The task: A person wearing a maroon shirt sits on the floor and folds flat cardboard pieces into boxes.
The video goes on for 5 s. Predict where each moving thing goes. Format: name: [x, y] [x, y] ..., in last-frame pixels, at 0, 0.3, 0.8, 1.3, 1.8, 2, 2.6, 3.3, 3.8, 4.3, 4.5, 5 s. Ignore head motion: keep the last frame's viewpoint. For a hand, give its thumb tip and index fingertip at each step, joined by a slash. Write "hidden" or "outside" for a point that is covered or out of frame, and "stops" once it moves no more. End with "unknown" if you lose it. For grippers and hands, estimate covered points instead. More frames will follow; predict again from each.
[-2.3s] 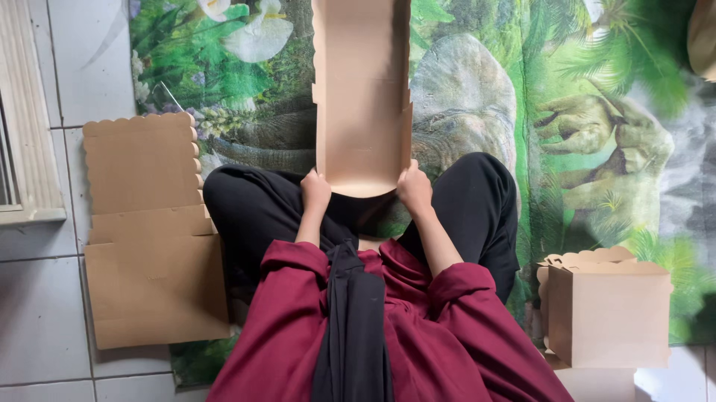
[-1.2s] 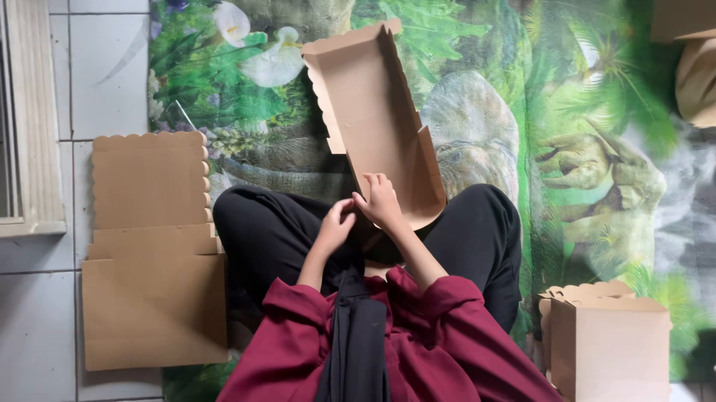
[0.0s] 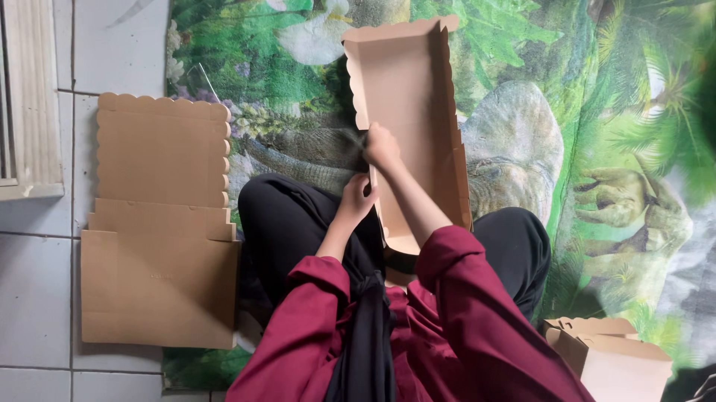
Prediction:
brown scalloped cardboard box: [409, 134] [419, 130] [430, 157] [436, 166] [433, 169] [435, 164] [437, 171] [422, 146] [413, 140] stops
left hand: [376, 185]/[374, 184] [371, 179]/[367, 178] [370, 173]/[365, 172] [373, 179]/[370, 176] [369, 177]/[367, 178] [374, 179]/[368, 182] [375, 178]/[366, 184] [371, 163]/[370, 148] [361, 151]/[364, 144] stops
right hand: [372, 152]/[372, 136] [393, 148]/[381, 124] [383, 168]/[386, 168] [390, 180]/[393, 177] [376, 180]/[380, 181] [380, 174]/[381, 179] [383, 178]/[386, 168] [387, 144]/[379, 142] [372, 141]/[370, 136] stops

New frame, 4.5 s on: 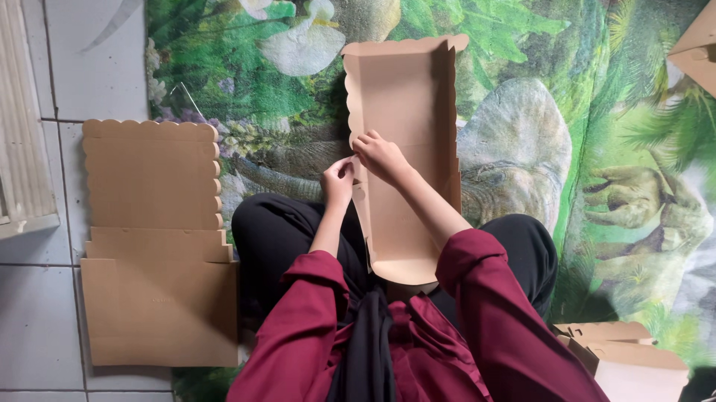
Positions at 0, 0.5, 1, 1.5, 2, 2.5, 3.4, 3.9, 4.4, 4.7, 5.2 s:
brown scalloped cardboard box: [407, 151] [410, 149] [409, 151] [409, 152] [411, 151] [415, 153] [425, 176] [426, 179] [424, 178] [431, 181] [429, 181]
left hand: [351, 163]/[352, 158] [357, 162]/[355, 161] [355, 163]/[353, 160] [356, 164]/[354, 162] [363, 170]/[359, 163] [367, 200]/[365, 196] [369, 192]/[368, 197] [370, 196]/[362, 206] [367, 192]/[367, 194] [374, 194]/[371, 193] [368, 199]/[354, 195]
right hand: [362, 155]/[359, 153] [361, 155]/[362, 155] [361, 156]/[360, 155] [363, 159]/[362, 153] [351, 152]/[375, 148] [376, 165]/[375, 142] [376, 204]/[379, 198] stops

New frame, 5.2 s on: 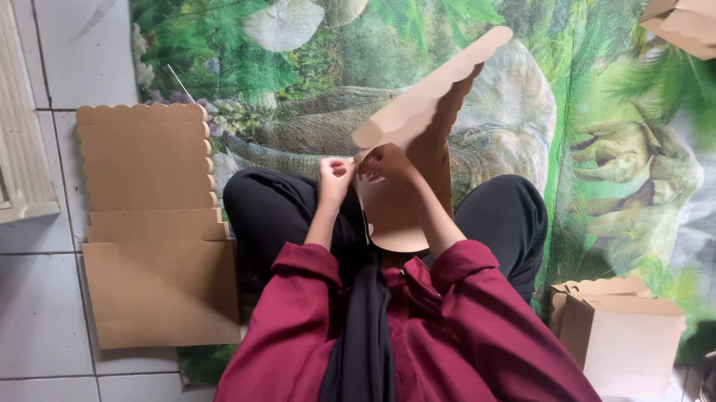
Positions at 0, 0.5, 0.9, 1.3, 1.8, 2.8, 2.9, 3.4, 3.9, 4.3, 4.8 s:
brown scalloped cardboard box: [414, 143] [399, 137] [398, 142] [400, 140] [402, 136] [398, 136] [393, 137] [390, 142] [405, 139] [406, 131] [409, 134]
left hand: [356, 166]/[343, 164] [353, 167]/[343, 172] [358, 169]/[352, 166] [351, 164]/[346, 174] [353, 168]/[346, 172] [349, 155]/[342, 167] [348, 156]/[340, 166] [346, 157]/[343, 164] [356, 140]/[350, 147] [364, 163]/[351, 147] [435, 165]/[418, 151]
right hand: [362, 165]/[363, 167] [353, 164]/[354, 168] [353, 167]/[355, 168] [359, 159]/[360, 160] [356, 156]/[358, 159] [347, 158]/[348, 155] [345, 159]/[346, 155] [438, 181]/[429, 175] [456, 173]/[461, 162] [455, 170]/[455, 168] [454, 172]/[451, 167]

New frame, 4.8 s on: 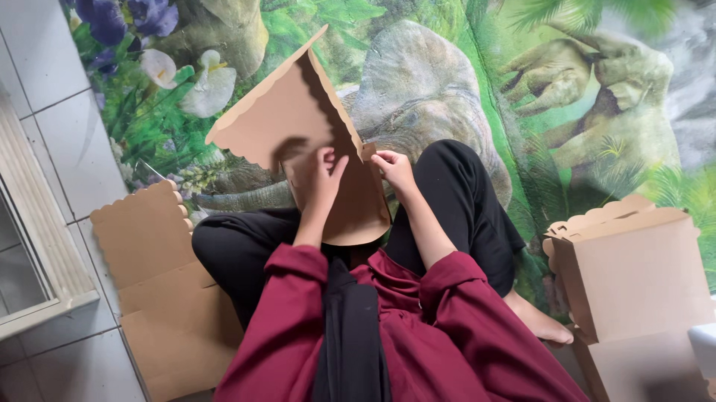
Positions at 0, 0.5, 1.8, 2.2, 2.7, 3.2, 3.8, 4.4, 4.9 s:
brown scalloped cardboard box: [313, 140] [315, 141] [323, 171] stops
left hand: [346, 158]/[331, 151] [354, 147]/[347, 145] [363, 159]/[360, 159] [363, 158]/[360, 161] [363, 159]/[361, 161] [365, 161]/[363, 163] [369, 163]/[366, 165] [362, 155]/[352, 151] [353, 159]/[358, 156]

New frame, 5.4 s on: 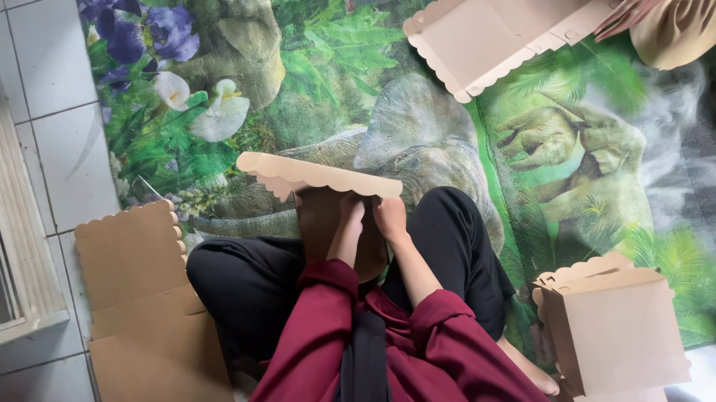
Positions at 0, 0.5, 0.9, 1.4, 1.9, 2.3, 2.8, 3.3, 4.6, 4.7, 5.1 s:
brown scalloped cardboard box: [331, 205] [333, 203] [336, 202] [334, 201] [336, 206] [333, 203] [335, 198] [333, 195] [335, 185] [337, 184] [333, 189]
left hand: [361, 199]/[365, 191] [362, 202]/[364, 194] [362, 200]/[366, 197] [356, 211]/[350, 208] [291, 233]/[289, 225] [306, 239]/[286, 226] [295, 236]/[296, 222] [299, 238]/[292, 220] [306, 214]/[302, 200] [312, 212]/[311, 201] [293, 226]/[302, 222]
right hand: [372, 191]/[375, 196] [368, 189]/[373, 198] [373, 191]/[377, 198] [371, 197]/[377, 205] [371, 200]/[379, 208] [364, 211]/[382, 196] [367, 189]/[375, 190] [379, 181]/[373, 172] [342, 162]/[321, 156] [348, 208]/[330, 196] [370, 215]/[342, 208]

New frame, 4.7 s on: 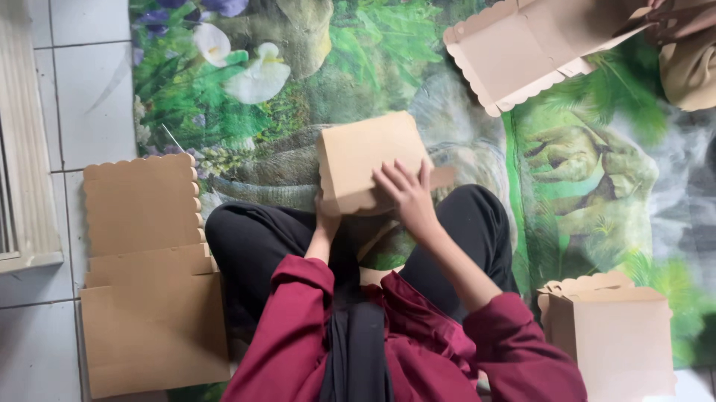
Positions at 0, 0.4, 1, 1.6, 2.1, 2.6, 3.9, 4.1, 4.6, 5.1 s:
left hand: [336, 190]/[337, 180] [319, 200]/[327, 198] [373, 213]/[367, 215] [377, 223]/[370, 223] [373, 220]/[365, 214] stops
right hand: [388, 187]/[373, 172] [401, 200]/[376, 188] [393, 225]/[409, 211] [380, 222]/[389, 216] [388, 224]/[392, 219] [386, 222]/[393, 217] [376, 217]/[381, 214] [374, 218]/[380, 214] stops

